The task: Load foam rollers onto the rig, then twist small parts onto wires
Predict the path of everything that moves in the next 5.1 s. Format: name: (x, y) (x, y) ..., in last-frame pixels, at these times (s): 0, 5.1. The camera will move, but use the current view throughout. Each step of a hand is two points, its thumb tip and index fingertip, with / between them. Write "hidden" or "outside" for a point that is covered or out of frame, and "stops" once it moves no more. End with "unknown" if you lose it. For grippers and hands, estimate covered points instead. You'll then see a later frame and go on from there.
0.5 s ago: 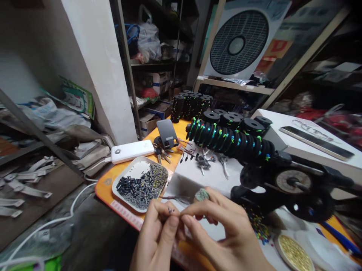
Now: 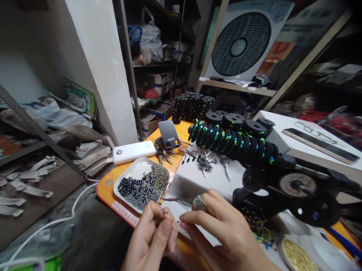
left hand: (168, 216)/(163, 234) (128, 183)/(131, 181)

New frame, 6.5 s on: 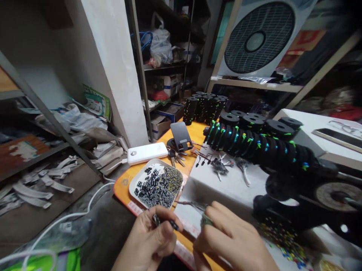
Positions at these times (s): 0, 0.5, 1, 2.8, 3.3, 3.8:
handful of small black and metal parts: (157, 221) (162, 225) (163, 229) (158, 223) (156, 222) (154, 221)
thin wire with black sleeve: (174, 225) (180, 232) (185, 237) hidden (210, 183) hidden
left hand: (172, 223)/(173, 222) (180, 229)/(179, 229) (187, 237)/(184, 233) (181, 217)/(173, 232) unknown
right hand: (203, 232)/(211, 261) (204, 236)/(211, 262) (204, 241)/(213, 263) (214, 237)/(193, 229) (226, 195)/(210, 180) (200, 232)/(191, 243)

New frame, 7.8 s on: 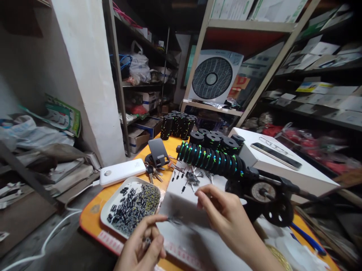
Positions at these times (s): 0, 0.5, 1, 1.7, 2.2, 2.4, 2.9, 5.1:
bundle of thin wires: (176, 220) (176, 220) (176, 220) (164, 243) (168, 237) (167, 239) (163, 240) hidden
handful of small black and metal parts: hidden (168, 252) (156, 254) (137, 256) (148, 268) (148, 263) (147, 251) hidden

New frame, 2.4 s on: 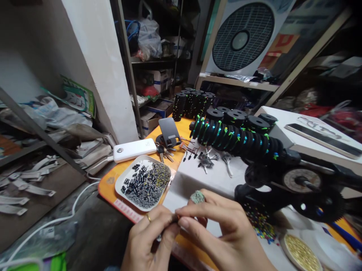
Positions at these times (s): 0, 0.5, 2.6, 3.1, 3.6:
bundle of thin wires: (175, 217) (171, 217) hidden (174, 224) hidden
handful of small black and metal parts: (156, 233) (154, 224) hidden hidden (130, 226)
left hand: (174, 221)/(185, 232) (174, 209)/(172, 218) unknown
right hand: (184, 217)/(175, 221) (188, 222)/(181, 227) (195, 218)/(186, 228) (188, 228)/(181, 232) (209, 210)/(205, 217)

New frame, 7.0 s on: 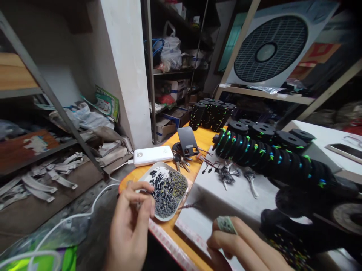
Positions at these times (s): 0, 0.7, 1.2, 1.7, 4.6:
left hand: (145, 196)/(146, 205) (171, 172)/(170, 166) (197, 214)/(193, 219) (201, 238)/(187, 238) (191, 226)/(192, 222)

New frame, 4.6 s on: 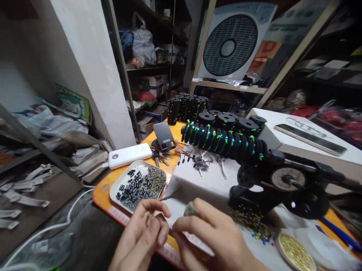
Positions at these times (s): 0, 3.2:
left hand: (158, 216)/(164, 212) (135, 240)/(151, 230)
right hand: (183, 224)/(175, 236) (199, 218)/(199, 221)

